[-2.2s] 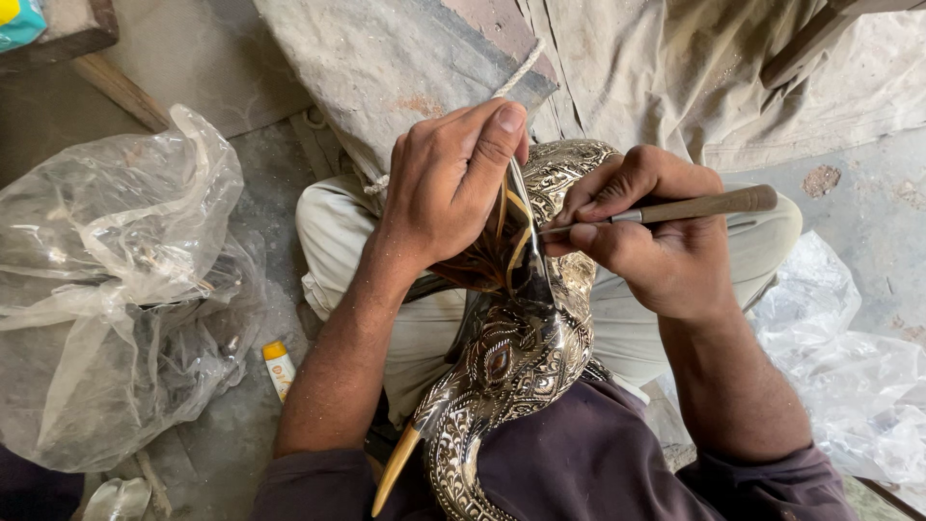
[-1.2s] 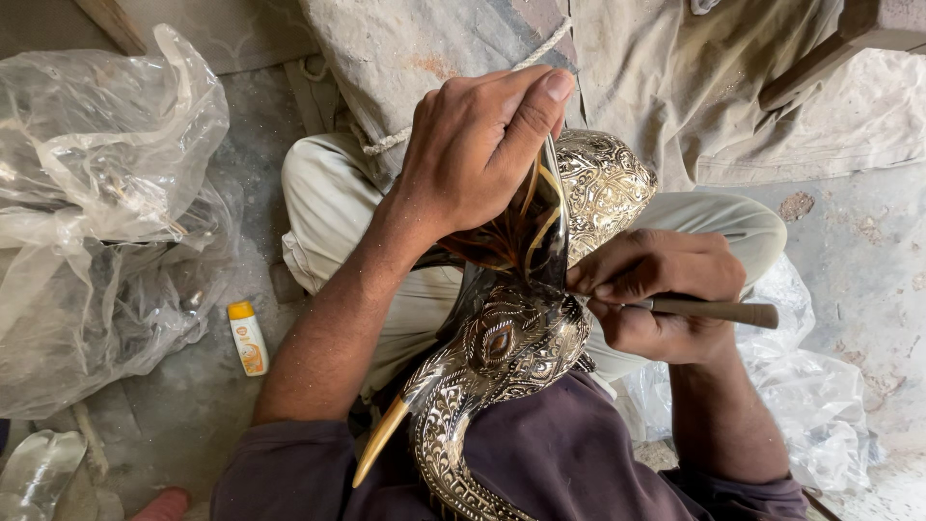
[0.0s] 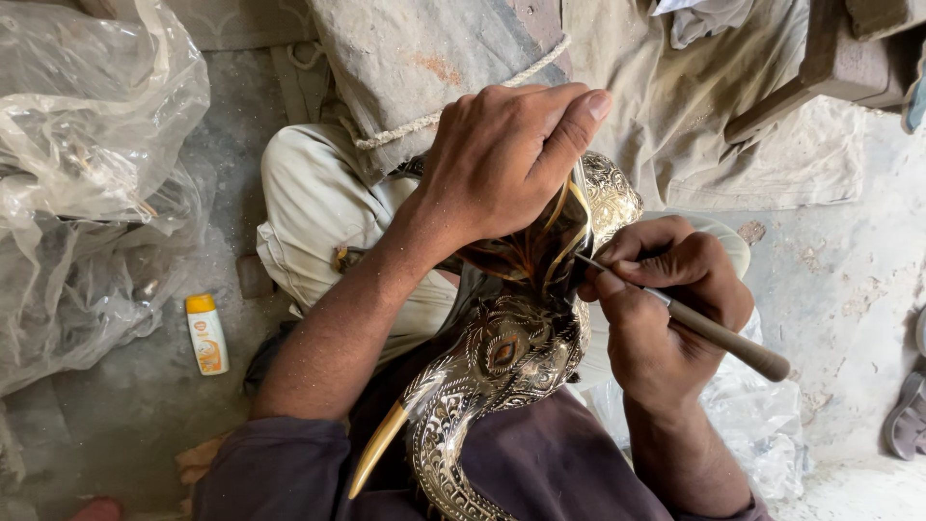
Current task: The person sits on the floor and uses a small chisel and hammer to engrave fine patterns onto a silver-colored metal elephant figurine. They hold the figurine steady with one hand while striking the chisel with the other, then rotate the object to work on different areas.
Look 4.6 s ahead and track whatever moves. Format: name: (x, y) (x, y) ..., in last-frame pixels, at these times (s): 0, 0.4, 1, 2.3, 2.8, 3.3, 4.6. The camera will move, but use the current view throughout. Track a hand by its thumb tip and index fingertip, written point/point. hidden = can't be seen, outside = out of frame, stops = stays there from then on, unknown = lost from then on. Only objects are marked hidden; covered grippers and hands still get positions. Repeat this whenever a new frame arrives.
engraved metal elephant figurine: (543, 278) (538, 274) (524, 269) (537, 274) (558, 273) (556, 269) (543, 271)
small engraving chisel: (680, 314) (671, 330) (640, 351) (703, 272) (699, 266) (692, 301) (678, 307)
left hand: (597, 102)/(584, 123) (592, 103)/(564, 142) (584, 106)/(583, 120) (586, 104)/(579, 123) (605, 96)/(574, 141) (601, 98)/(575, 142) (593, 100)/(581, 119)
right hand: (615, 272)/(635, 284) (588, 281)/(617, 295) (565, 298)/(582, 303) (640, 263)/(660, 258) (629, 252)/(649, 250) (619, 285)/(633, 285) (619, 273)/(636, 284)

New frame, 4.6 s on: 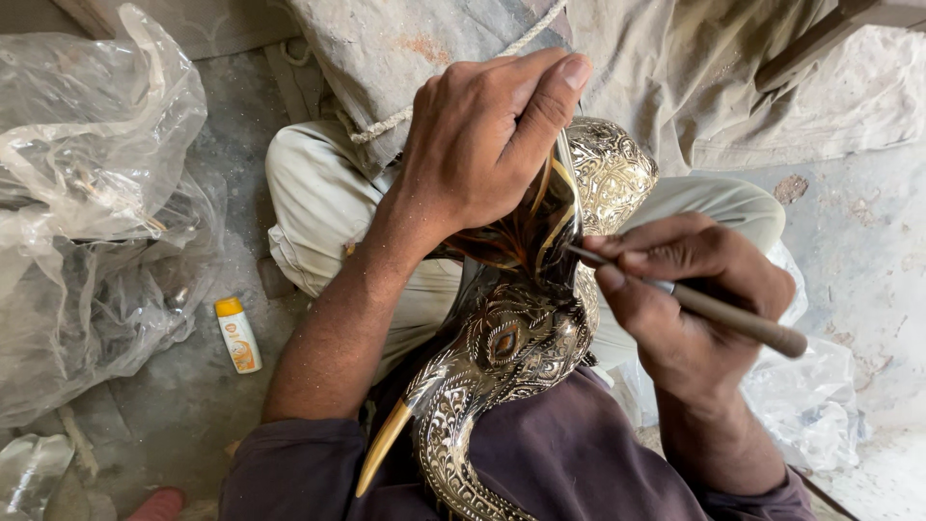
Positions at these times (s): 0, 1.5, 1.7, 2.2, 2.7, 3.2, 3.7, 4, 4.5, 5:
engraved metal elephant figurine: (535, 263) (531, 265) (539, 264) (578, 265) (593, 276) (613, 267) (615, 265) (611, 262) (600, 258) (590, 258)
small engraving chisel: (684, 297) (674, 345) (734, 334) (818, 283) (866, 245) (804, 190) (816, 191) (822, 201) (820, 229) (833, 291)
left hand: (572, 70)/(569, 90) (551, 78)/(562, 84) (510, 91)/(520, 102) (537, 105)/(511, 157) (569, 219)/(547, 242) (572, 237)/(553, 260) (570, 229)/(552, 253) (570, 229)/(558, 249) stops
right hand: (617, 263)/(637, 272) (593, 314)/(607, 319) (657, 320)/(669, 313) (746, 267)/(758, 280) (802, 261)/(788, 239) (718, 220)/(744, 206) (715, 218)/(744, 222) (720, 229)/(752, 224) (716, 256)/(751, 251) (714, 289)/(748, 294)

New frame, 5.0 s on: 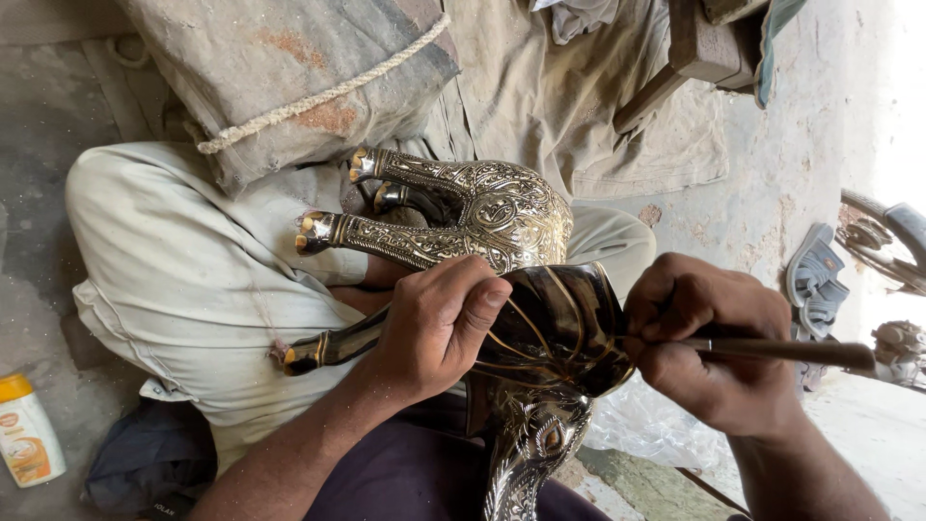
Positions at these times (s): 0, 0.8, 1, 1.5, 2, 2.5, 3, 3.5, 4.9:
engraved metal elephant figurine: (524, 321) (522, 349) (512, 348) (508, 348) (516, 347) (511, 342) (513, 338) (511, 338) (498, 337)
small engraving chisel: (741, 347) (686, 438) (680, 434) (638, 459) (706, 266) (649, 181) (696, 179) (682, 243) (704, 365)
right hand: (642, 346)/(671, 350) (616, 378)/(649, 393) (609, 370)/(643, 389) (573, 390)/(605, 414) (618, 273)/(629, 257) (596, 271)/(591, 248) (662, 235)/(647, 231) (595, 286)/(606, 271) (603, 350)/(614, 353)

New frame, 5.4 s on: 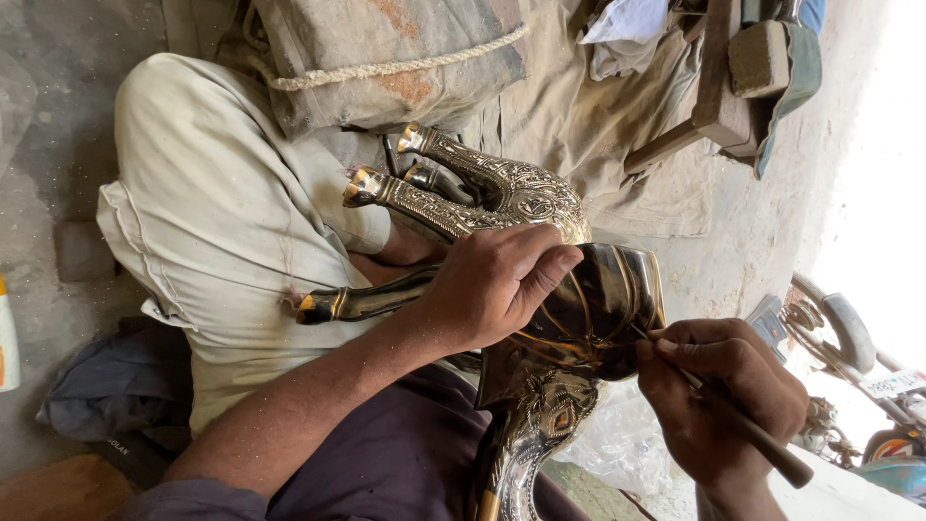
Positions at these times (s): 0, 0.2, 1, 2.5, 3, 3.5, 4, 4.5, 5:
small engraving chisel: (718, 402) (716, 413) (766, 276) (760, 377) (779, 331) (761, 245) (768, 233) (764, 280) (771, 295)
right hand: (648, 344)/(675, 358) (639, 351)/(665, 357) (705, 299)/(712, 285) (675, 348)/(691, 349) (705, 317)/(708, 307) (696, 288)/(697, 271) (700, 279)/(709, 267) (681, 288)/(698, 281) (681, 302)/(709, 303)

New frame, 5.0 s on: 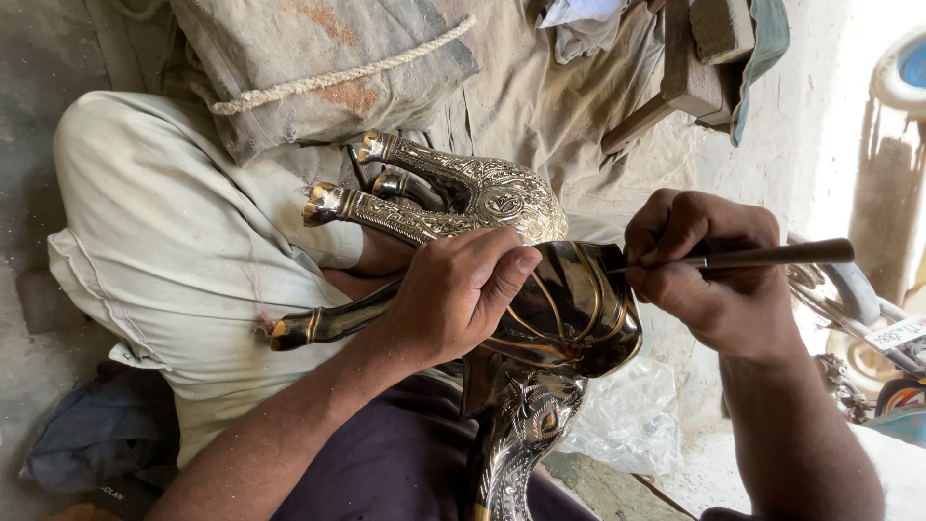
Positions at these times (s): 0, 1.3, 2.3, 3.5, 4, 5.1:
engraved metal elephant figurine: (535, 304) (535, 305) (527, 307) (516, 309) (529, 309) (531, 310)
small engraving chisel: (729, 260) (742, 347) (717, 427) (617, 477) (731, 386) (667, 447)
right hand: (642, 278)/(669, 275) (671, 347)/(691, 344) (642, 368)/(672, 382) (576, 414)/(590, 401) (672, 349)/(694, 358) (611, 370)/(640, 389)

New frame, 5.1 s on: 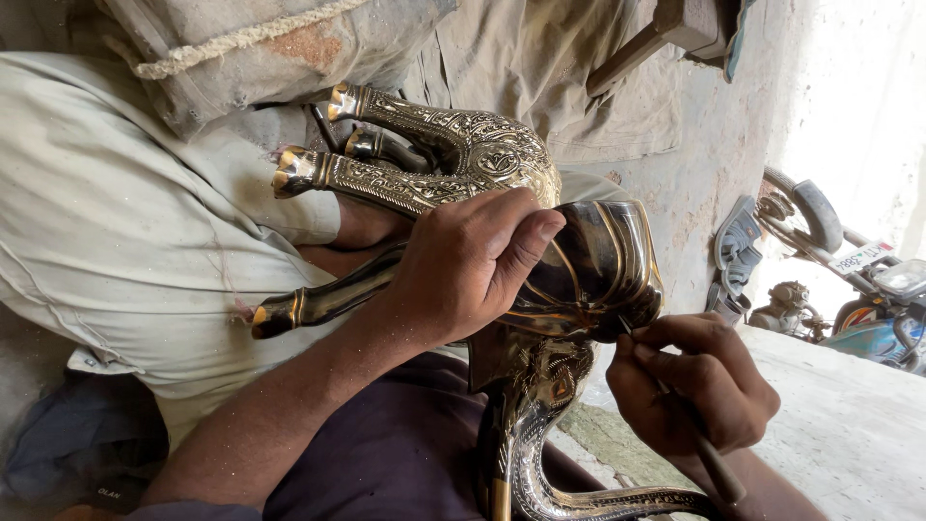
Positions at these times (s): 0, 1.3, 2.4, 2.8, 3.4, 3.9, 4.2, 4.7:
small engraving chisel: (680, 410) (762, 381) (686, 430) (658, 437) (720, 437) (741, 377) (749, 382) (773, 320)
right hand: (620, 334)/(652, 353) (693, 332)/(718, 336) (620, 362)/(652, 371) (601, 371)/(628, 373) (625, 355)/(653, 365) (667, 317)/(697, 330) (669, 318)/(697, 329) (694, 313)/(707, 308)

